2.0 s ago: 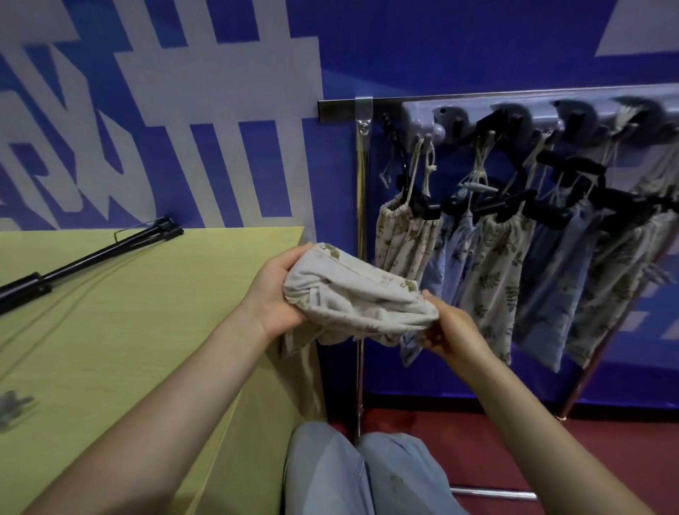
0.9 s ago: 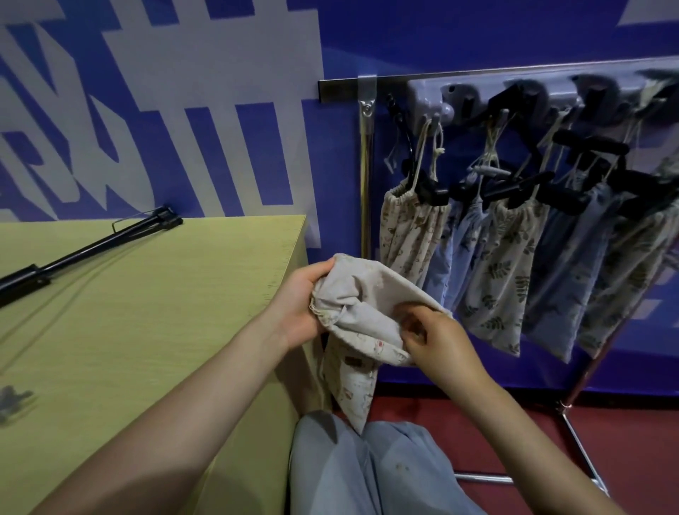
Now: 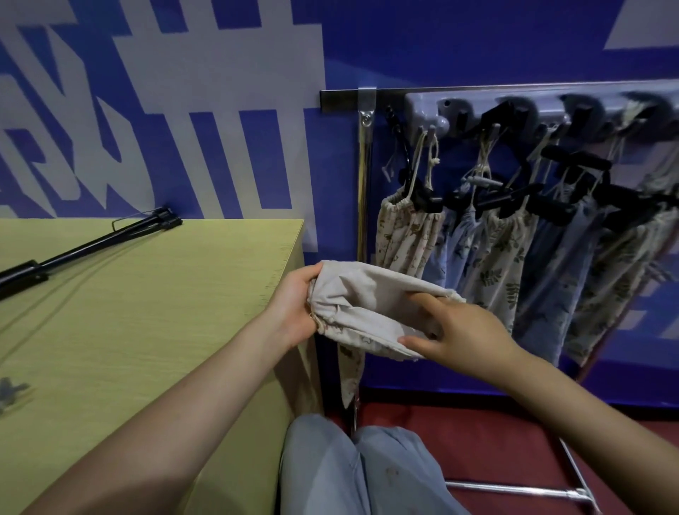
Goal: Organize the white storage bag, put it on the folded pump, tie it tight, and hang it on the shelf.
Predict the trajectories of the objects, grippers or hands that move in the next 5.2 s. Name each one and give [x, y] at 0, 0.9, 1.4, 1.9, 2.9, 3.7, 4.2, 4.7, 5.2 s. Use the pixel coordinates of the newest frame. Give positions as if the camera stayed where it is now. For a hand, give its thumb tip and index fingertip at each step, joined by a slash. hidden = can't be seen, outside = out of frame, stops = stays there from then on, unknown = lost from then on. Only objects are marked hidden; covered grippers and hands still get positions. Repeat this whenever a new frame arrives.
white patterned drawstring bag: [366, 319] [221, 206] [126, 283] [130, 290] [156, 302] stops
black hand pump with hose: [30, 276] [30, 276] [30, 276] outside [57, 199] [82, 241] [100, 253] [135, 266] [22, 219]
left hand: [329, 268]/[350, 274] [149, 132]/[180, 130] outside outside [78, 197]/[60, 227] [147, 221]/[129, 241] [160, 231]/[134, 257] [180, 214]/[189, 246] [1, 21]/[84, 108]
right hand: [400, 332]/[403, 292] [298, 162]/[307, 188] [150, 283]/[166, 261] [165, 271]/[173, 289] [335, 76]/[319, 78] [287, 130]/[297, 136] [266, 159]/[268, 185] [266, 183]/[242, 208] [130, 201]/[87, 245]

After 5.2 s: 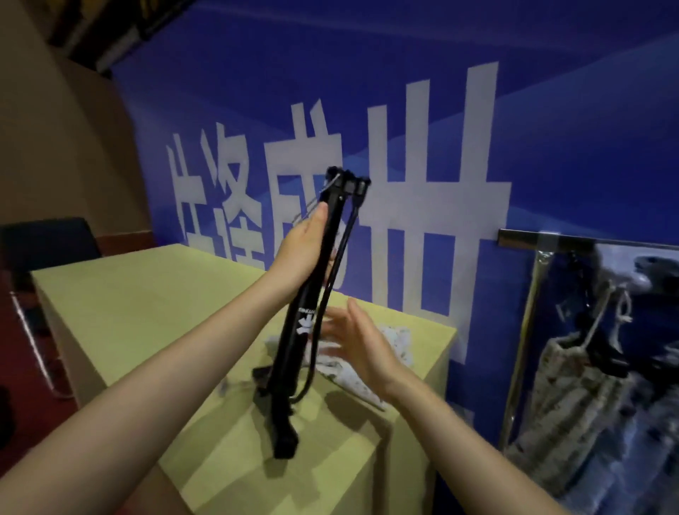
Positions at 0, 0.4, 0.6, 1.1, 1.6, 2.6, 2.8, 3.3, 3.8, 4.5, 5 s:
white patterned drawstring bag: [342, 372] [342, 372] [342, 372] [342, 372] [342, 372] [342, 372] [342, 372] [342, 372] [342, 372] [342, 353] [359, 345]
black hand pump with hose: [310, 303] [262, 290] [252, 290] [267, 279] [231, 246] [329, 269] [371, 279] [403, 319] [416, 369] [426, 388] [422, 353]
left hand: [325, 201]/[340, 238] [249, 214]/[260, 228] [245, 205]/[253, 225] [243, 197]/[262, 213] [189, 167]/[208, 178] [296, 222]/[312, 229] [329, 232]/[349, 231] [329, 242]/[351, 249] [377, 265]/[387, 277] [307, 337]/[288, 351] [347, 263]/[349, 280]
right hand: [345, 294]/[312, 311] [297, 304]/[286, 322] [309, 305]/[286, 323] [324, 313]/[304, 337] [312, 299]/[296, 319] [389, 301]/[410, 283] [368, 313]/[376, 304] [395, 340]/[392, 336] [400, 311]/[392, 338] [400, 336]/[398, 355] [395, 325]/[391, 332]

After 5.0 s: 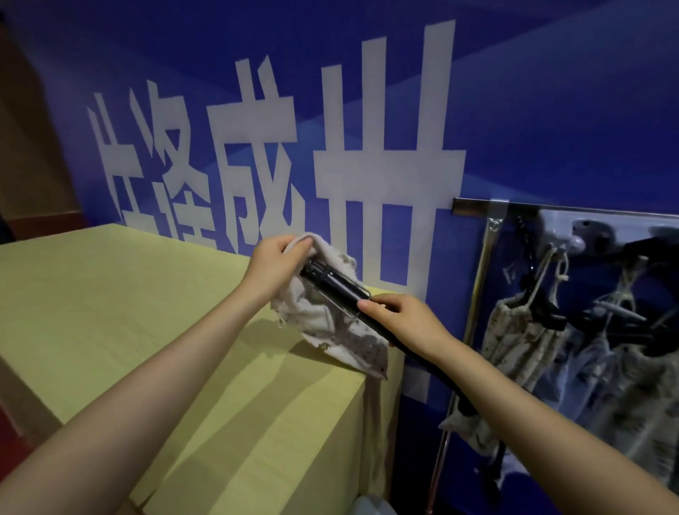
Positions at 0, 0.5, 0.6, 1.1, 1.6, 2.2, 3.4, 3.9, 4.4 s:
white patterned drawstring bag: [324, 319] [362, 356] [368, 366] [364, 401] [371, 419] outside hidden [450, 430] [461, 438]
black hand pump with hose: [387, 324] [483, 318] [500, 318] [474, 333] [460, 308] [593, 252] hidden [414, 373] [428, 385]
left hand: [308, 237]/[311, 255] [398, 270]/[381, 302] [425, 281]/[411, 310] [413, 325]/[425, 348] [398, 320]/[408, 324] [510, 277]/[491, 309] unknown
right hand: [360, 298]/[356, 305] [409, 315]/[406, 290] [422, 321]/[412, 288] [497, 294]/[504, 292] [558, 297]/[546, 314] [651, 123]/[654, 139] [445, 377]/[431, 383] [469, 364]/[444, 367] [475, 344]/[468, 355]

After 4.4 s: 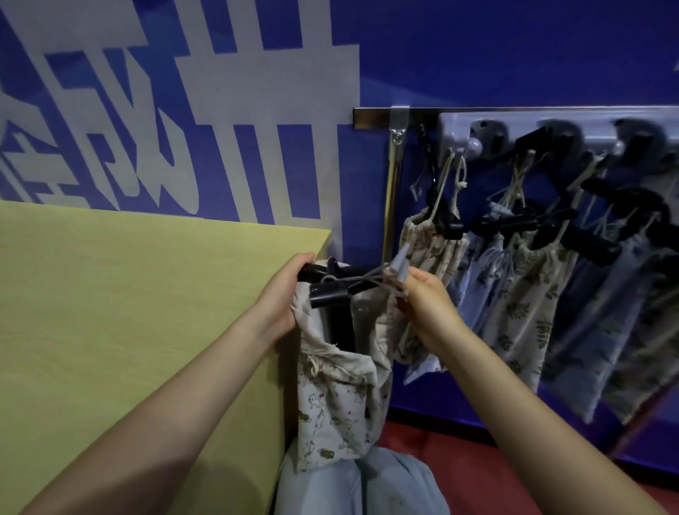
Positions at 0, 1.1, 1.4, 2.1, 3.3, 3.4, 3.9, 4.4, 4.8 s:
white patterned drawstring bag: [339, 382] [337, 368] [340, 376] [399, 343] [379, 360] [383, 369] [383, 397] [380, 365] [365, 392]
black hand pump with hose: [339, 319] [347, 316] [362, 308] [431, 265] [410, 290] [401, 299] [394, 301] [381, 295] [378, 301]
left hand: [317, 256]/[331, 272] [317, 260]/[322, 275] [344, 252]/[356, 261] [399, 314]/[390, 335] [347, 243]/[372, 245] [362, 255]/[390, 258] [366, 274]/[378, 252] [361, 277]/[378, 256] [364, 279]/[386, 262]
right hand: [382, 269]/[374, 282] [378, 267]/[370, 254] [379, 275]/[385, 264] [471, 230]/[475, 231] [436, 273]/[446, 265] [424, 283]/[427, 274] [407, 277]/[411, 267] [397, 288]/[390, 271] [386, 295]/[376, 301]

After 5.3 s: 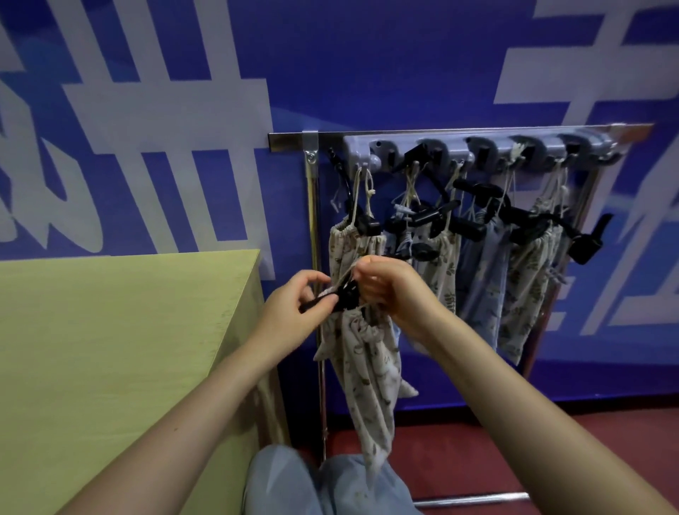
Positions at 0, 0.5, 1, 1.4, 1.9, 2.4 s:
white patterned drawstring bag: [369, 377] [352, 362] [520, 385] outside outside [596, 250]
black hand pump with hose: [346, 297] [357, 295] [520, 290] outside outside [609, 199]
left hand: [335, 294]/[334, 282] [343, 292]/[346, 274] [480, 250]/[484, 251] outside outside [607, 134]/[613, 140]
right hand: [352, 266]/[357, 279] [375, 263]/[384, 282] [530, 214]/[547, 226] outside outside [613, 141]/[611, 157]

